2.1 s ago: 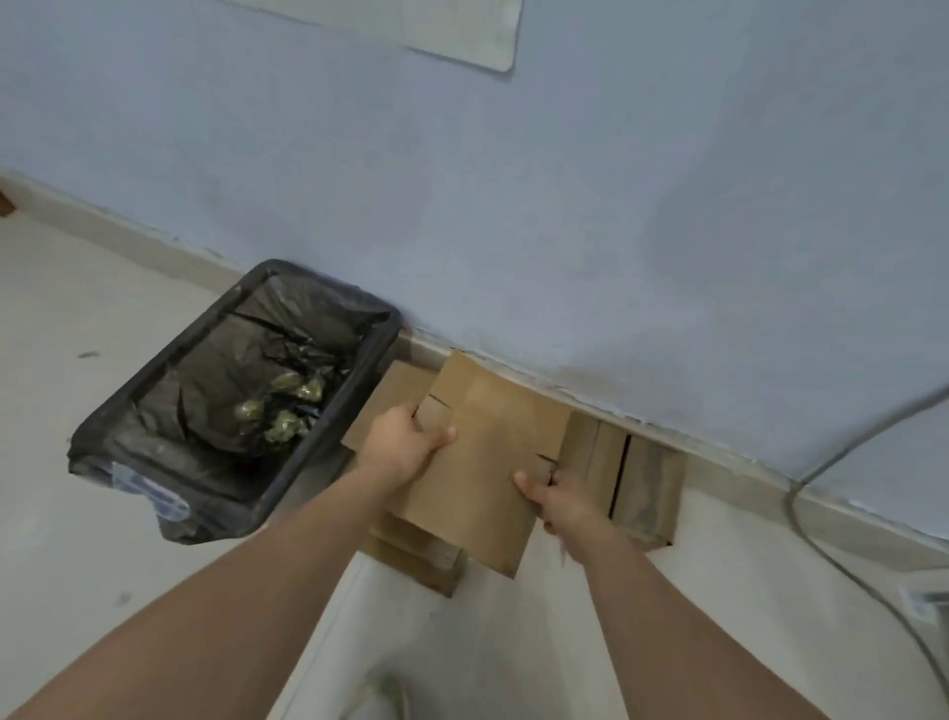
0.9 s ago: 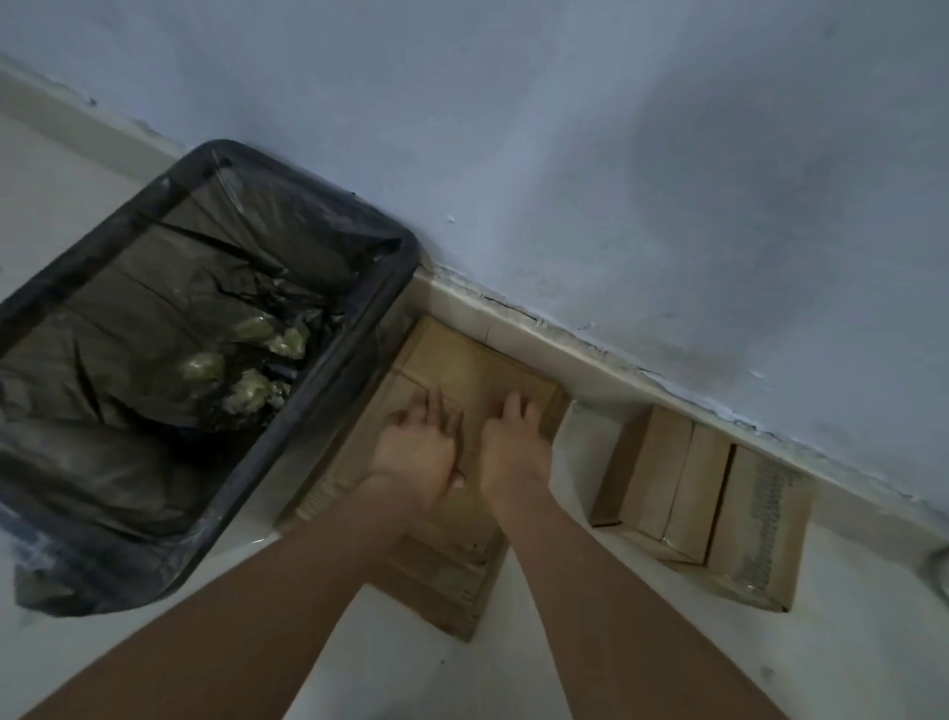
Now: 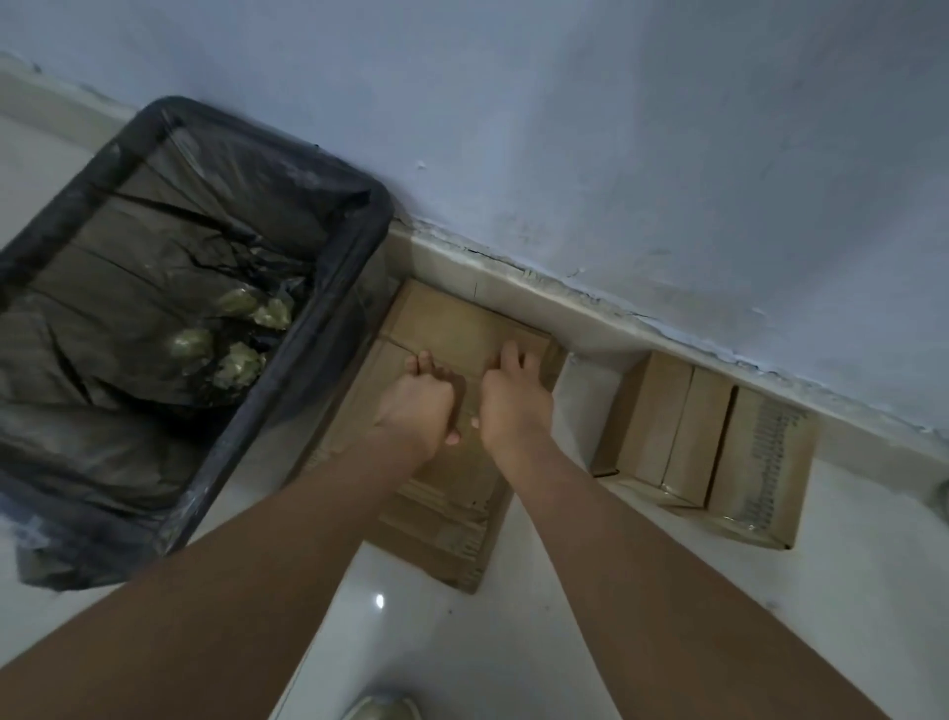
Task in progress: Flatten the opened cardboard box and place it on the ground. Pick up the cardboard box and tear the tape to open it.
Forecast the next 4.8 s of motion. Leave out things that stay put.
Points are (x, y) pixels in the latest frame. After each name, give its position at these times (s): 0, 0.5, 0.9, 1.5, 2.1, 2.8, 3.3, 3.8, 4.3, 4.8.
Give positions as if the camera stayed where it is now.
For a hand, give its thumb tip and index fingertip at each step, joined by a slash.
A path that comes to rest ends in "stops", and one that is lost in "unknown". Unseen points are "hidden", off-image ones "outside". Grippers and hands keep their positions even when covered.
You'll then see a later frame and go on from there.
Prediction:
flattened brown cardboard box: (457, 389) (451, 377) (451, 383) (456, 392) (428, 376) stops
crumpled wad of tape: hidden hidden hidden hidden hidden (271, 189) (155, 236) (78, 268) (22, 291) hidden
left hand: (450, 433)/(441, 363) (447, 412)/(447, 345) (452, 405)/(445, 343) (452, 450)/(439, 359) (473, 245)/(499, 302) (255, 135)/(365, 174) (21, 53)/outside outside outside (275, 143)/(246, 105)
right hand: (485, 406)/(493, 376) (484, 400)/(491, 373) (489, 401)/(498, 362) (490, 433)/(491, 406) (558, 256)/(546, 260) (293, 199)/(191, 212) (193, 178)/(212, 105) (382, 182)/(398, 179) (425, 178)/(411, 208) (570, 193)/(569, 216)

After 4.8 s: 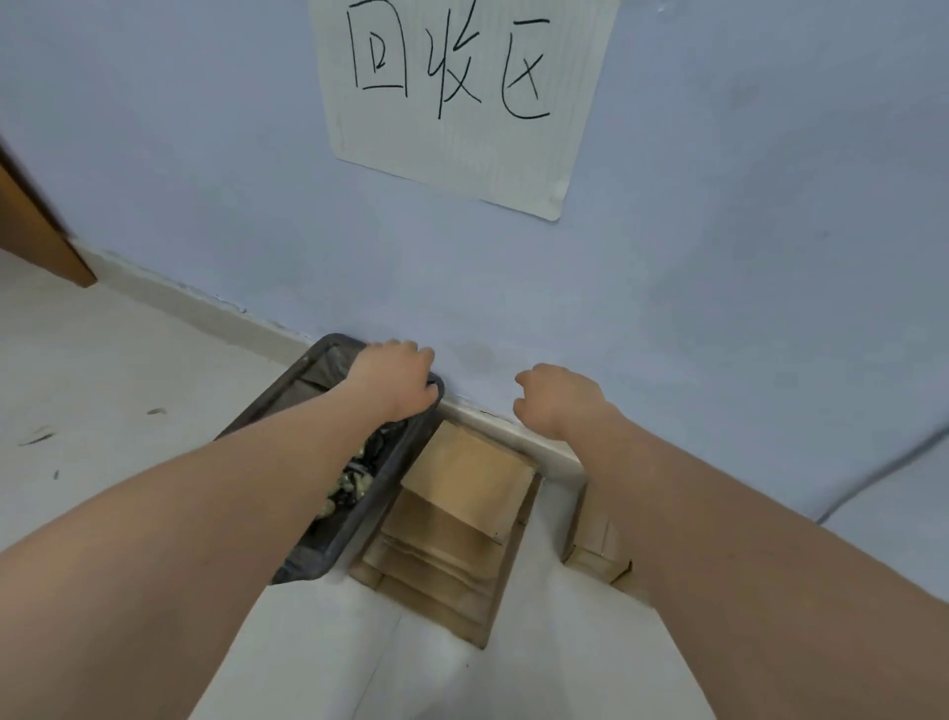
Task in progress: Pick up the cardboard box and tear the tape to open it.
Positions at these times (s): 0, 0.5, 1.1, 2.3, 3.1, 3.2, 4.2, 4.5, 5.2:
small taped cardboard box with print marks: (635, 585) (635, 585) (676, 549) (842, 497) outside outside (901, 433) (912, 482) (879, 540)
left hand: (436, 375)/(420, 360) (660, 460)/(639, 427) (684, 568)/(661, 554) (821, 551)/(822, 409) (884, 503)/(918, 318) (882, 505)/(924, 318) (867, 508)/(889, 338) (888, 520)/(909, 367) (888, 530)/(894, 409)
right hand: (530, 393)/(531, 399) (698, 472)/(700, 446) (677, 560)/(694, 543) (863, 491)/(821, 501) outside outside outside outside/(906, 437) (934, 482)/(941, 499)

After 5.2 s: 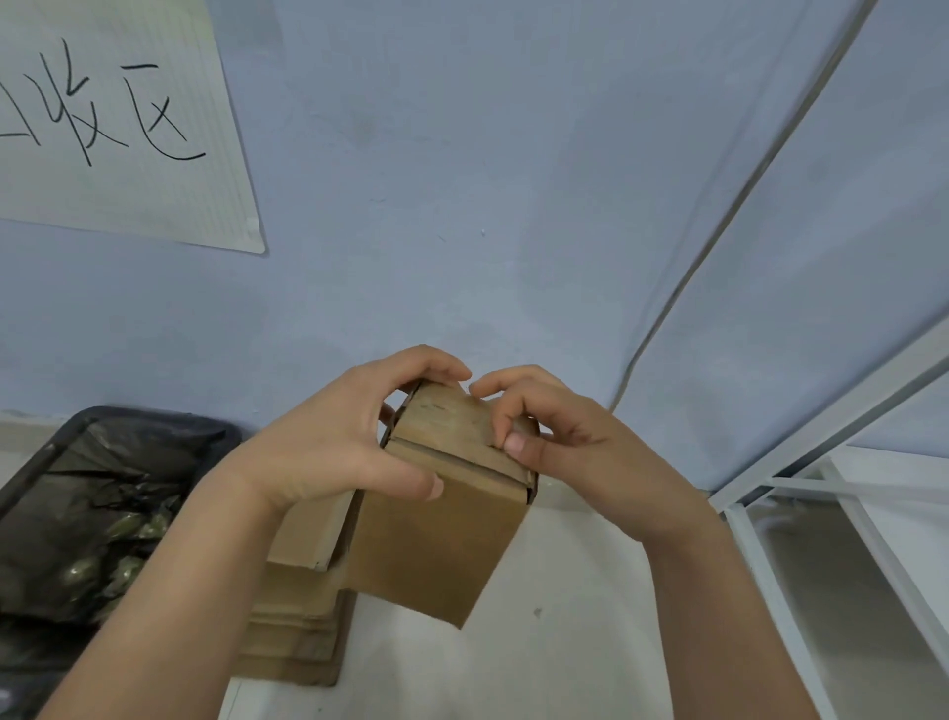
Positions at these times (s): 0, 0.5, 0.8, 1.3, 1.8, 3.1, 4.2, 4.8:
small taped cardboard box with print marks: (445, 497) (487, 411) (479, 403) (484, 407) (545, 411) (460, 399) (510, 368) (479, 398)
strip of clear packing tape: hidden (548, 384) (536, 383) (488, 390) (647, 394) (545, 394) hidden (548, 391)
left hand: (443, 489)/(477, 382) (487, 472)/(482, 339) (478, 473)/(476, 344) (494, 433)/(469, 418) (538, 477)/(511, 342) (499, 460)/(474, 348) (482, 429)/(475, 314) (473, 462)/(453, 353)
right hand: (501, 434)/(498, 448) (548, 365)/(547, 364) (500, 372)/(526, 362) (490, 394)/(503, 416) (684, 376)/(676, 366) (543, 373)/(578, 387) (637, 368)/(625, 386) (504, 373)/(501, 344)

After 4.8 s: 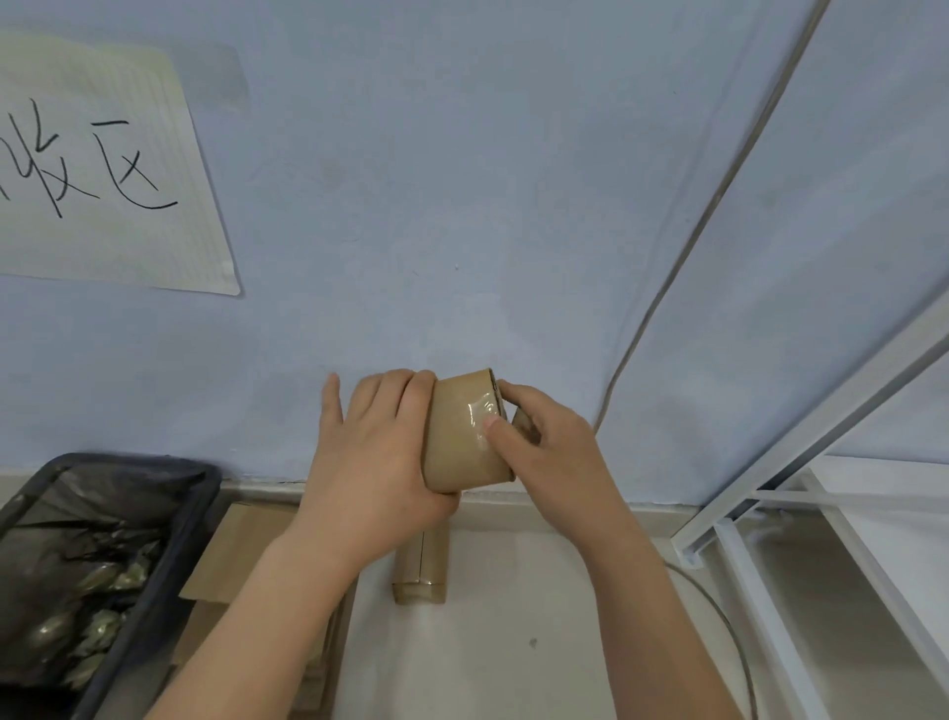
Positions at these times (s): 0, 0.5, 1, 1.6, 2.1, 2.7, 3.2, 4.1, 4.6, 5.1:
small taped cardboard box with print marks: (457, 434) (462, 438) (454, 446) (469, 437) (471, 421) (488, 501) (472, 496) (461, 430) (459, 432) (441, 441)
strip of clear packing tape: (523, 425) (534, 432) (515, 426) (524, 418) (554, 449) (528, 473) (605, 449) (567, 433) (549, 426) (527, 423)
left hand: (454, 499)/(429, 389) (447, 500)/(449, 385) (443, 507)/(449, 388) (436, 489)/(445, 388) (442, 486)/(437, 374) (523, 537)/(499, 386) (485, 512)/(472, 394) (478, 474)/(435, 349) (434, 470)/(412, 352) (427, 476)/(438, 376)
right hand: (480, 408)/(475, 380) (485, 416)/(468, 404) (484, 416)/(474, 426) (474, 396)/(514, 428) (530, 410)/(549, 438) (497, 439)/(512, 459) (574, 413)/(594, 435) (508, 423)/(530, 456) (505, 413)/(545, 446) (508, 423)/(508, 435)

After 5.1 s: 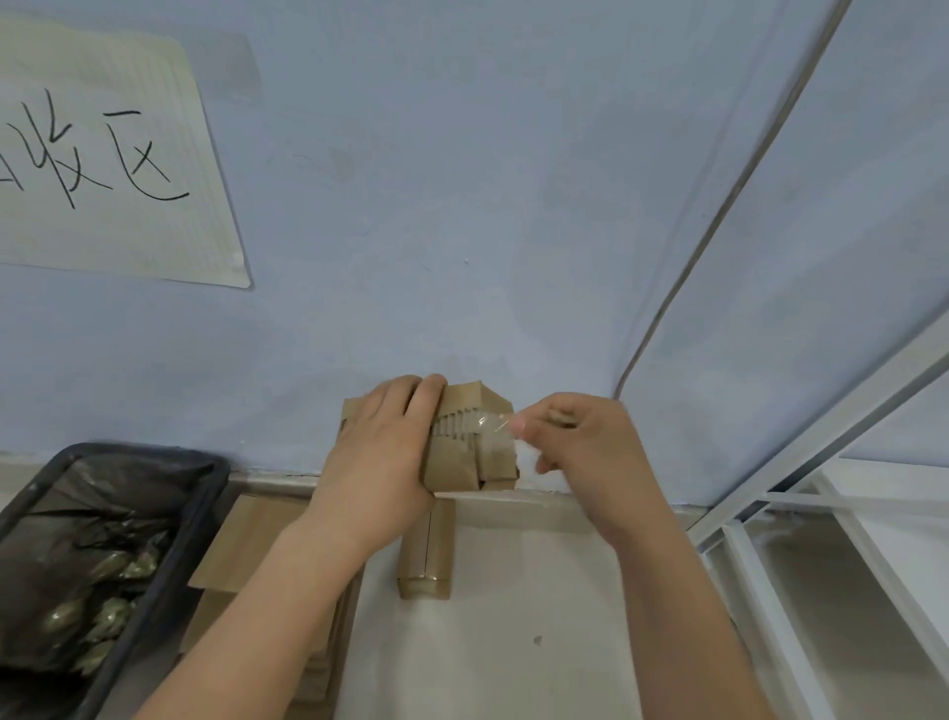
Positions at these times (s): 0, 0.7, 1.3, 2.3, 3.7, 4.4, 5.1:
small taped cardboard box with print marks: (449, 436) (495, 427) (466, 395) (473, 396) (475, 318) (474, 408) (485, 424)
strip of clear packing tape: (537, 420) (560, 430) (627, 398) (585, 404) (636, 407) (636, 423) (609, 421)
left hand: (435, 472)/(447, 372) (467, 480)/(468, 373) (432, 458)/(419, 364) (429, 433)/(436, 329) (339, 319)/(416, 346) (426, 407)/(431, 423) (450, 426)/(437, 401)
right hand: (517, 419)/(517, 432) (576, 402)/(555, 382) (593, 385)/(575, 359) (551, 383)/(529, 383) (586, 403)/(607, 405) (581, 416)/(553, 412) (550, 423)/(587, 441)

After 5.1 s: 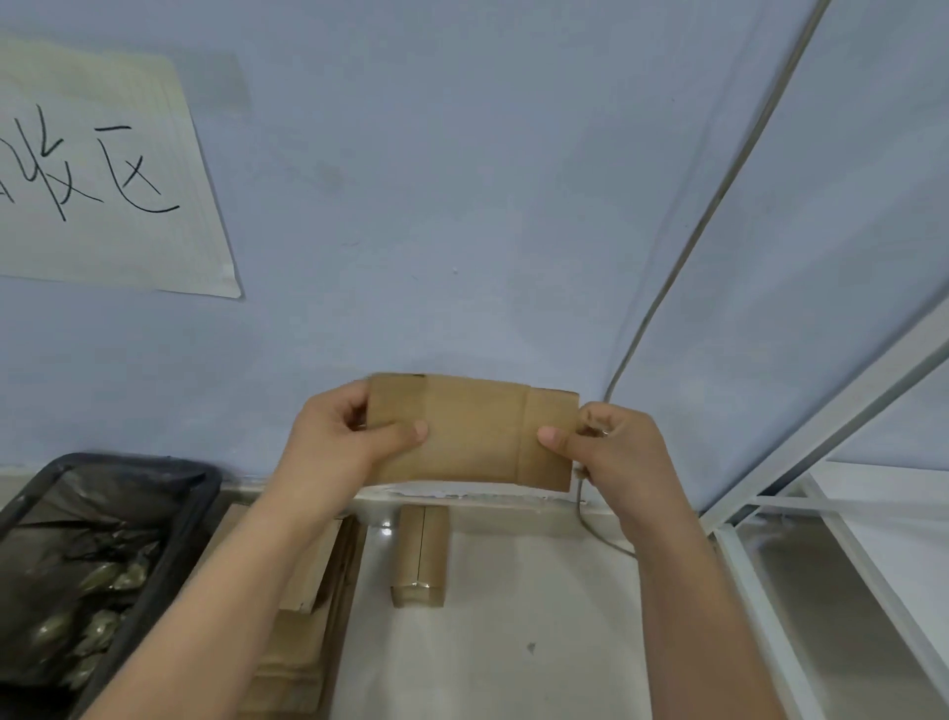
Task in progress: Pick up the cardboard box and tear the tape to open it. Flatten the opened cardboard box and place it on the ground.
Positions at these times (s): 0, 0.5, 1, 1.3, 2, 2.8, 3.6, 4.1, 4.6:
small taped cardboard box with print marks: (472, 432) (467, 437) (419, 433) (383, 437) (289, 519) (284, 587) (267, 585) (236, 576) hidden
stack of flattened cardboard: (294, 661) (294, 661) (294, 661) (294, 661) (294, 661) (294, 661) (273, 638) (272, 607) (286, 623)
strip of clear packing tape: (593, 428) (596, 402) (562, 423) (466, 464) (345, 515) hidden hidden (317, 574) (302, 585)
left hand: (436, 434)/(424, 410) (427, 387)/(403, 374) (389, 385)/(327, 282) (324, 407)/(287, 384) (244, 525)/(227, 486) (248, 587)/(222, 559) (258, 569)/(260, 559) unknown
right hand: (536, 430)/(572, 447) (545, 386)/(585, 417) (505, 412)/(515, 410) (428, 440)/(433, 431) (321, 520)/(334, 513) (307, 590)/(351, 573) (341, 549)/(316, 562) (291, 571)/(314, 530) (278, 583)/(306, 547)

